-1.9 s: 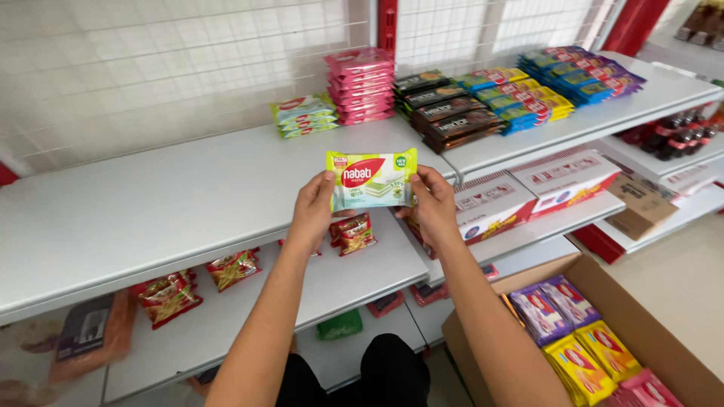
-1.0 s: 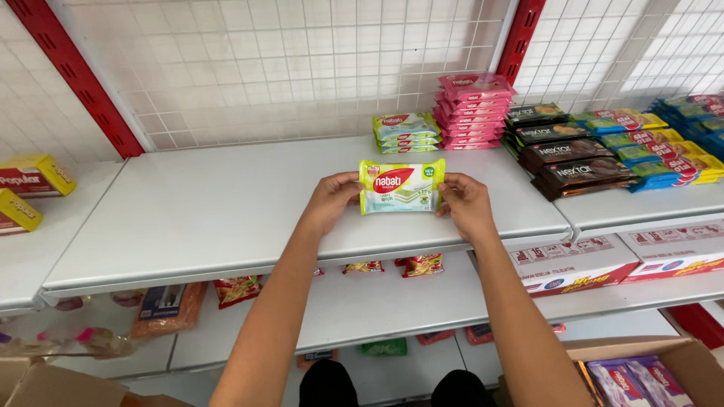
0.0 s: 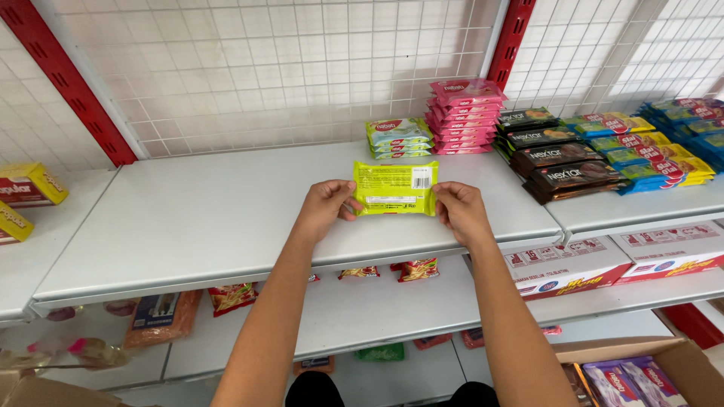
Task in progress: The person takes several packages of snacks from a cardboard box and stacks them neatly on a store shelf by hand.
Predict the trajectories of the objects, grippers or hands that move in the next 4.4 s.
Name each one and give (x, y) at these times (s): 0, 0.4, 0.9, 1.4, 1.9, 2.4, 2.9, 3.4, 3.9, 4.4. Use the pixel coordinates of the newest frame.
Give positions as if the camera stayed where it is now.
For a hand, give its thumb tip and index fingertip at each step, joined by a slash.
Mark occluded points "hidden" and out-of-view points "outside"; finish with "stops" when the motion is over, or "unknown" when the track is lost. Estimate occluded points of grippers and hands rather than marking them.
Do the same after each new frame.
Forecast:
green Nabati wafer packet: (396, 189) (397, 190) (394, 180) (388, 136) (389, 128) (393, 129) stops
left hand: (355, 185)/(359, 187) (354, 186)/(361, 188) (373, 195)/(361, 165) (378, 151)/(366, 121) (383, 140)/(371, 121) (387, 151)/(376, 130) (385, 151)/(375, 128) (408, 153)/(410, 141) (626, 374)/(636, 373) outside
right hand: (436, 190)/(430, 191) (437, 190)/(431, 193) (424, 204)/(428, 176) (410, 155)/(414, 134) (415, 143)/(410, 128) (417, 154)/(415, 131) (419, 156)/(417, 134) (460, 178)/(453, 174) outside outside

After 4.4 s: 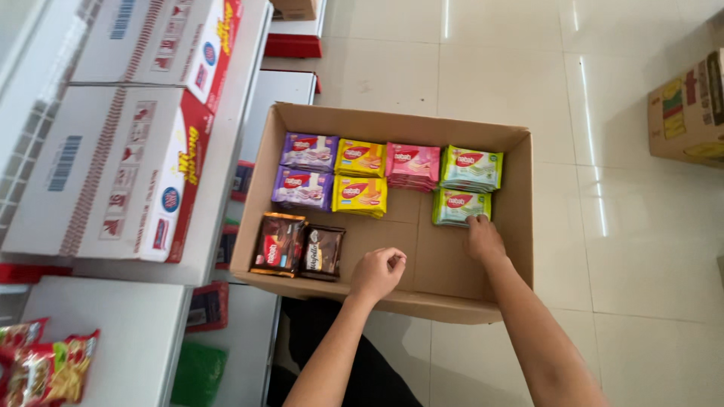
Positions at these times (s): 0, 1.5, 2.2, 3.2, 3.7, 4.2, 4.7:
green Nabati wafer packet: (462, 206) (220, 305) hidden hidden outside outside hidden
left hand: (402, 262)/(405, 260) (190, 277)/(218, 259) unknown
right hand: (468, 236)/(468, 222) (298, 223)/(294, 195) outside outside outside outside outside

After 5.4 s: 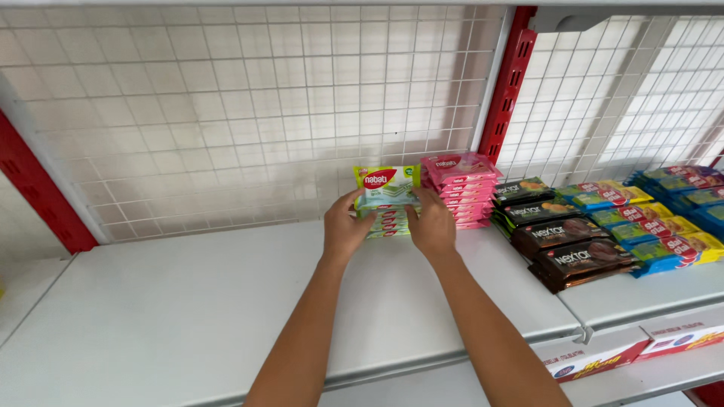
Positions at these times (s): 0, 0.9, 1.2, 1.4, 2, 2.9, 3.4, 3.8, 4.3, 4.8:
green Nabati wafer packet: outside outside outside outside outside outside outside outside outside (511, 397)
left hand: (376, 214)/(364, 189) (374, 226)/(366, 204) (374, 213)/(366, 198) (425, 230)/(425, 221) outside outside outside outside outside (428, 313)/(439, 301)
right hand: (408, 209)/(412, 190) (419, 218)/(416, 199) (420, 216)/(417, 208) (460, 261)/(454, 254) outside outside outside outside outside (531, 343)/(523, 328)

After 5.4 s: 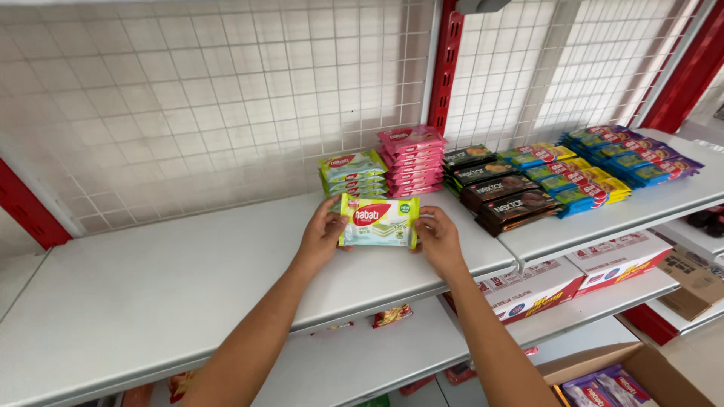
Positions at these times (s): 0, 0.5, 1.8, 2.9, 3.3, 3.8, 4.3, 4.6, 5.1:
green Nabati wafer packet: (379, 222) (381, 222) (376, 218) (344, 164) stops
left hand: (347, 218)/(341, 197) (337, 228)/(350, 208) (334, 212)/(343, 209) (332, 175)/(319, 155) (330, 188)/(321, 172) (330, 190)/(323, 171) (329, 191)/(323, 167) (413, 213)/(419, 203) outside
right hand: (417, 221)/(416, 212) (423, 226)/(415, 219) (416, 223)/(408, 222) (361, 183)/(361, 159) (367, 189)/(361, 169) (367, 194)/(363, 169) (373, 190)/(370, 171) (429, 231)/(423, 225) outside

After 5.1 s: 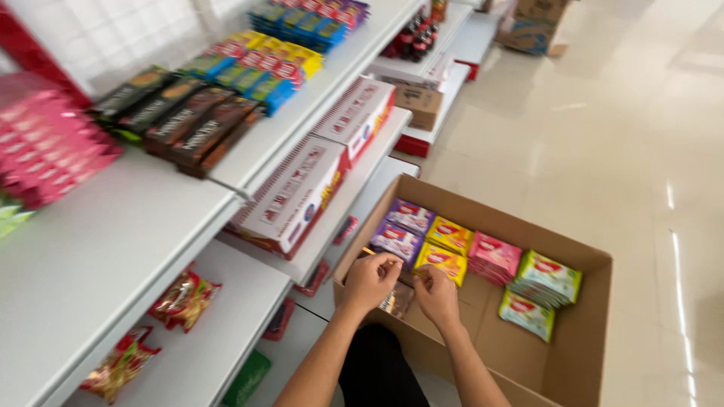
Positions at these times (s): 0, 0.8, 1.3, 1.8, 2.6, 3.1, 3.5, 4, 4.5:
green Nabati wafer packet: (527, 313) (535, 303) (522, 312) (516, 294) (388, 265) (25, 321) outside outside outside
left hand: (400, 266)/(401, 263) (490, 319)/(491, 320) (490, 310)/(491, 312) (480, 288)/(470, 283) (335, 241)/(341, 227) (29, 285)/(47, 247) outside outside outside
right hand: (417, 278)/(417, 272) (543, 324)/(543, 308) (518, 335)/(528, 314) (513, 323)/(519, 294) (416, 237)/(404, 234) (183, 223)/(167, 219) (53, 219)/(34, 219) (56, 229)/(41, 203) (59, 226)/(57, 231)

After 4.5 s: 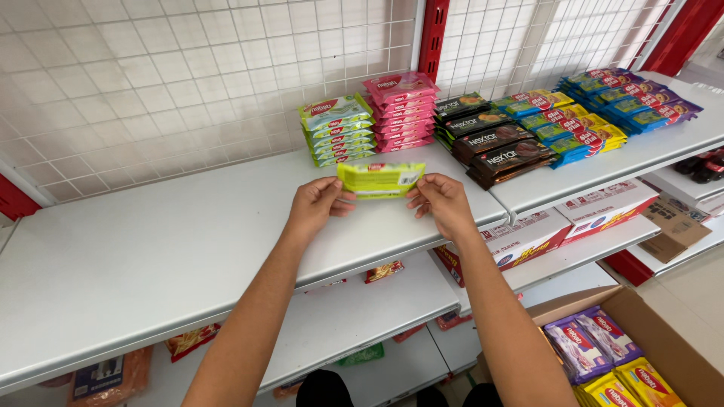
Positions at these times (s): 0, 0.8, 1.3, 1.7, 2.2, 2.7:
green Nabati wafer packet: (380, 180) (373, 178) (350, 135) (326, 95) (328, 100) (339, 105)
left hand: (339, 183)/(347, 181) (328, 183)/(342, 165) (338, 162)/(323, 132) (318, 114)/(308, 100) (329, 135)/(309, 104) (371, 166)/(371, 161)
right hand: (418, 182)/(414, 184) (401, 200)/(407, 165) (383, 160)/(386, 140) (361, 115)/(362, 99) (368, 117)/(363, 102) (428, 181)/(421, 178)

